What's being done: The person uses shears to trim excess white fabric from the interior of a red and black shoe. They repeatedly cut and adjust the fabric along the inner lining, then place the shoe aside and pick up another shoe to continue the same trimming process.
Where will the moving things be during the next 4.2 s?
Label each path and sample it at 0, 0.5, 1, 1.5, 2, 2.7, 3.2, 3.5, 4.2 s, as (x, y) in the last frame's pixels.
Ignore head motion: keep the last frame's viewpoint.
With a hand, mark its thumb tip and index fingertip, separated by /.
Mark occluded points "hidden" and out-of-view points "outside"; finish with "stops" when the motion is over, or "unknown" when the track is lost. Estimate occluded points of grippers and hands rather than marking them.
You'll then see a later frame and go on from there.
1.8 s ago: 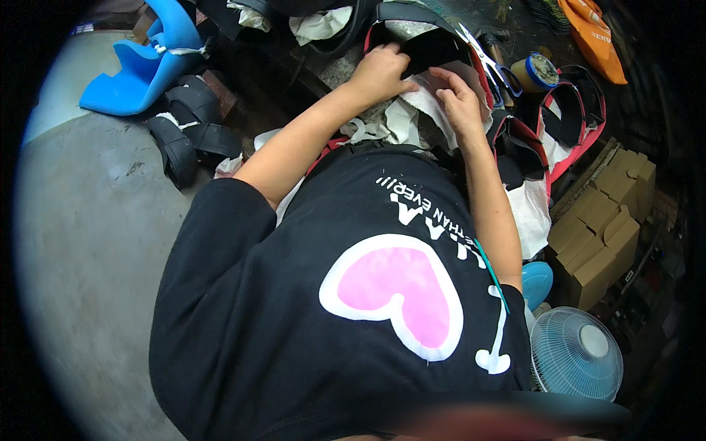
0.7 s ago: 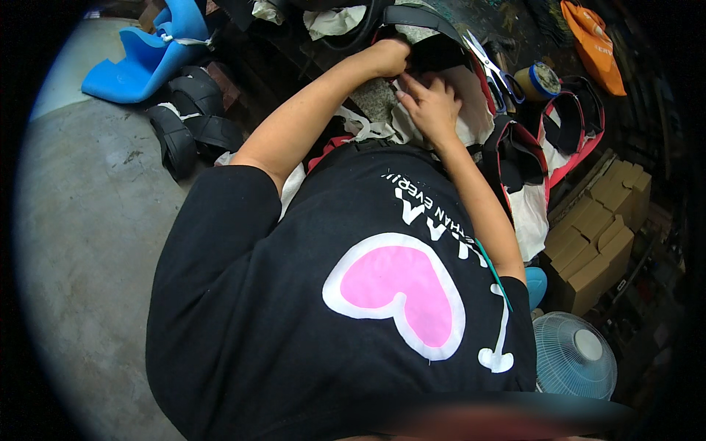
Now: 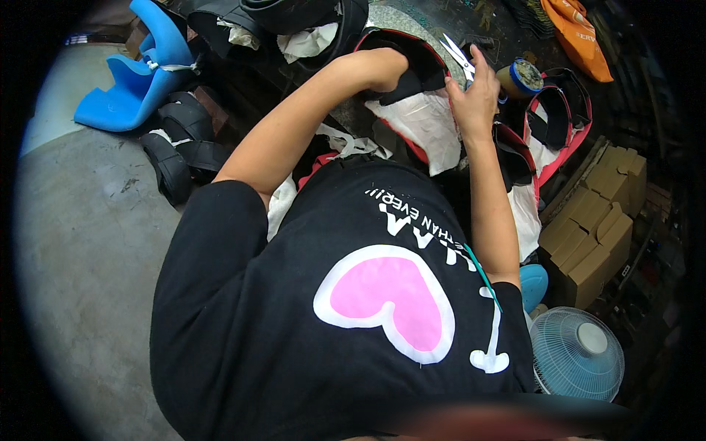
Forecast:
left hand: (392, 82)/(388, 77) (436, 86)/(436, 70) (438, 83)/(435, 74) (435, 67)/(432, 62) (436, 68)/(433, 66) (441, 68)/(437, 66) (529, 91)/(530, 61) (530, 87)/(528, 56) (439, 80)/(433, 68)
right hand: (453, 78)/(474, 51) (451, 87)/(469, 68) (450, 88)/(474, 63) (448, 90)/(459, 66) (431, 92)/(451, 69) (490, 96)/(496, 88) (546, 111)/(541, 96) (537, 104)/(529, 90) (481, 91)/(469, 76)

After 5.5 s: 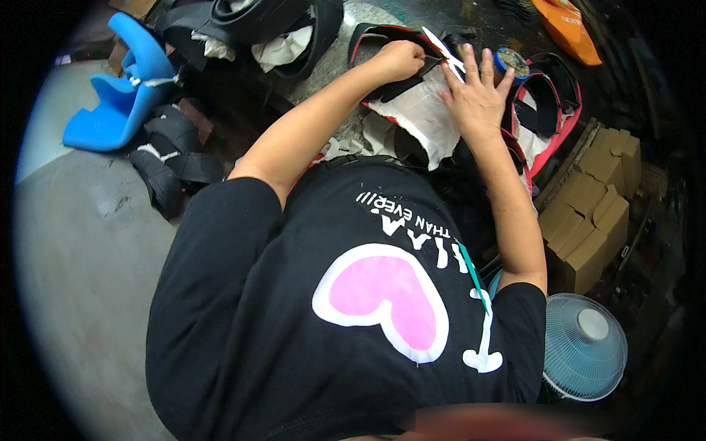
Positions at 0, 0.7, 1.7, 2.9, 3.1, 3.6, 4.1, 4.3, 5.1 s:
red and black shoe upper with white lining: (410, 88) (547, 149) (538, 148) (544, 144) stops
red and black shoe upper with white lining: (259, 17) (259, 17) outside outside outside (331, 45) (406, 79) (404, 83) (399, 72)
left hand: (421, 62)/(418, 58) (431, 83)/(456, 61) (277, 37)/outside (302, 26)/(279, 27) outside/(244, 10) outside (410, 53)/(415, 42) (401, 67)/(399, 53) (411, 83)/(422, 78)
right hand: (441, 92)/(446, 63) (574, 169)/(608, 164) (525, 96)/(554, 68) (494, 82)/(517, 42) (493, 74)/(516, 32) (460, 80)/outside (435, 86)/(455, 50) (432, 88)/(450, 56) (432, 75)/(450, 51)

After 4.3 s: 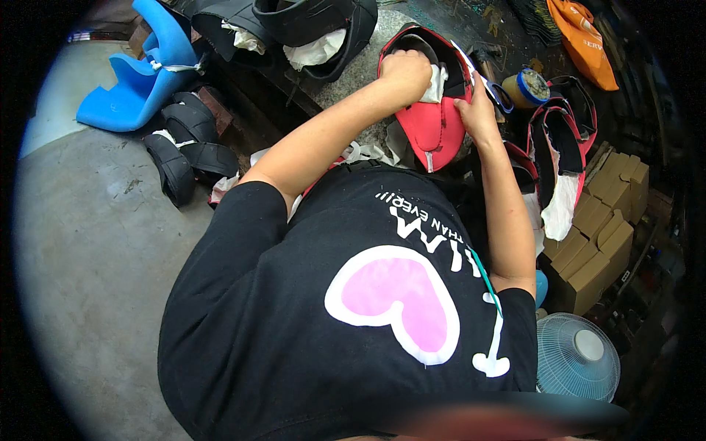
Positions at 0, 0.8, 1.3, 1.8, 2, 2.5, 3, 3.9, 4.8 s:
red and black shoe upper with white lining: (428, 94) (425, 83) (435, 79) (434, 74) (435, 77) (430, 80) (434, 84) stops
left hand: (426, 78)/(425, 63) (436, 96)/(447, 92) (452, 77)/(464, 67) (435, 169)/(452, 168) (459, 60)/(472, 58) (424, 97)/(444, 69) (429, 116)/(443, 72) (441, 107)/(451, 75) (440, 104)/(447, 77)
right hand: (455, 102)/(474, 72) (456, 89)/(475, 66) (457, 86)/(473, 60) (461, 81)/(477, 59) (457, 79)/(476, 56) (458, 92)/(467, 73) (456, 86)/(467, 88) (480, 98)/(485, 99) (494, 102)/(502, 95)

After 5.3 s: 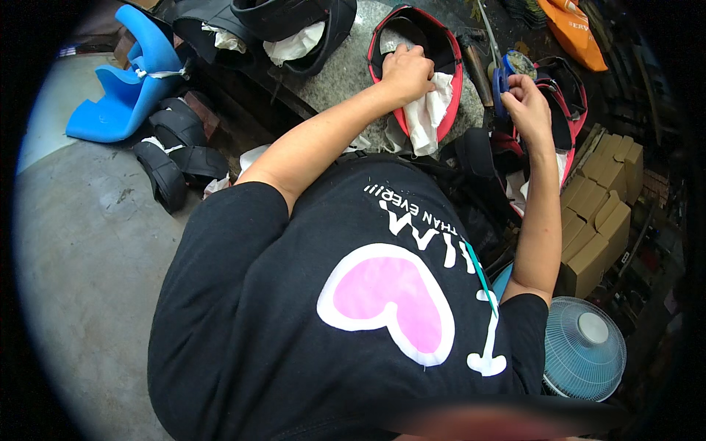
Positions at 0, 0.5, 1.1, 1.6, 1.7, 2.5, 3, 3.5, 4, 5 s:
blue-handled shears: (498, 64) (475, 103) (477, 103) (473, 100) (474, 100) (478, 100) (491, 96) (487, 85) (477, 84) (477, 84)
left hand: (431, 90)/(427, 76) (424, 90)/(424, 82) (425, 83)/(419, 79) (423, 78)/(420, 73) (423, 83)/(422, 75) (427, 78)/(422, 75) (432, 68)/(428, 64) (394, 79)/(402, 63) (424, 91)/(440, 66) (425, 96)/(442, 61)
right hand: (499, 91)/(505, 84) (500, 125)/(509, 110) (505, 125)/(513, 110) (495, 117)/(502, 102) (499, 119)/(506, 105) (504, 122)/(511, 106) (511, 117)/(523, 107) (494, 95)/(511, 91) (437, 91)/(457, 79) (437, 83)/(444, 83)

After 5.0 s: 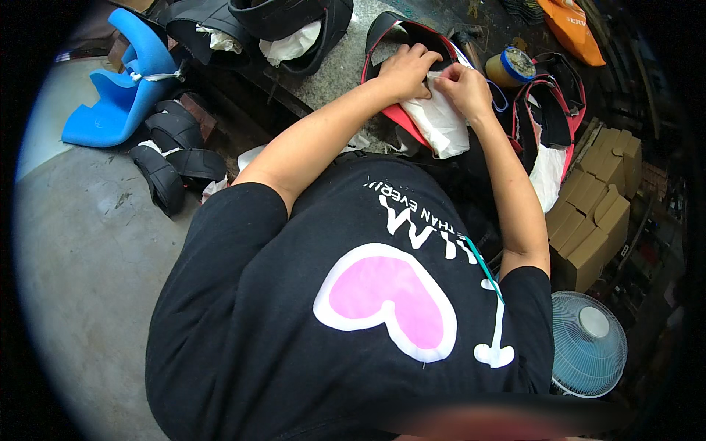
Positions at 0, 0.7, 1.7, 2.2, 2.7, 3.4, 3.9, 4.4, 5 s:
red and black shoe upper with white lining: (421, 83) (420, 83) (413, 86) (417, 82) (416, 85) (408, 84) stops
left hand: (424, 93)/(440, 58) (426, 95)/(437, 58) (409, 120)/(399, 105) (384, 85)/(400, 75) (388, 90)/(395, 84) (391, 90)/(385, 82) (394, 84)/(387, 78) (389, 88)/(385, 82) (387, 82)/(383, 73)
right hand: (435, 80)/(443, 80) (449, 69)/(454, 64) (458, 64)/(458, 56) (424, 85)/(419, 72) (414, 93)/(416, 80) (415, 88)/(416, 85) (414, 89)/(425, 92) (431, 84)/(434, 70) (426, 84)/(426, 80)

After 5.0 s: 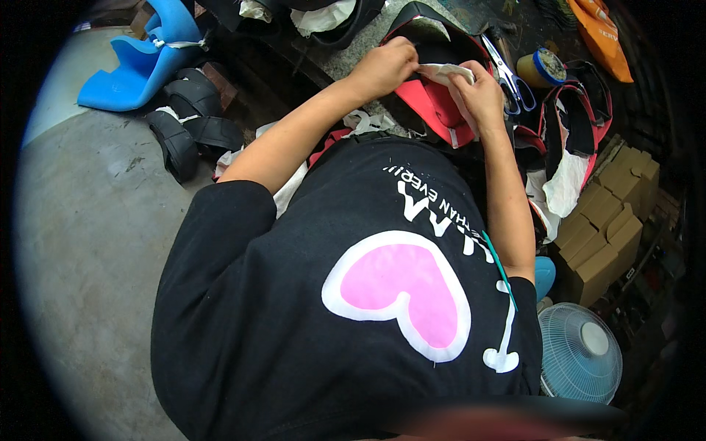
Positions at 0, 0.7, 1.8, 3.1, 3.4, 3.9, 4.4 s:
left hand: (418, 66)/(415, 58) (431, 70)/(435, 66) (414, 75)/(414, 66) (416, 70)/(414, 60) (416, 81)/(415, 71) (415, 69)/(410, 65) (418, 69)/(413, 62)
right hand: (457, 73)/(457, 70) (437, 74)/(451, 64) (446, 77)/(447, 76) (434, 75)/(436, 72) (440, 77)/(437, 69) (439, 85)/(435, 76) (417, 100)/(423, 96)

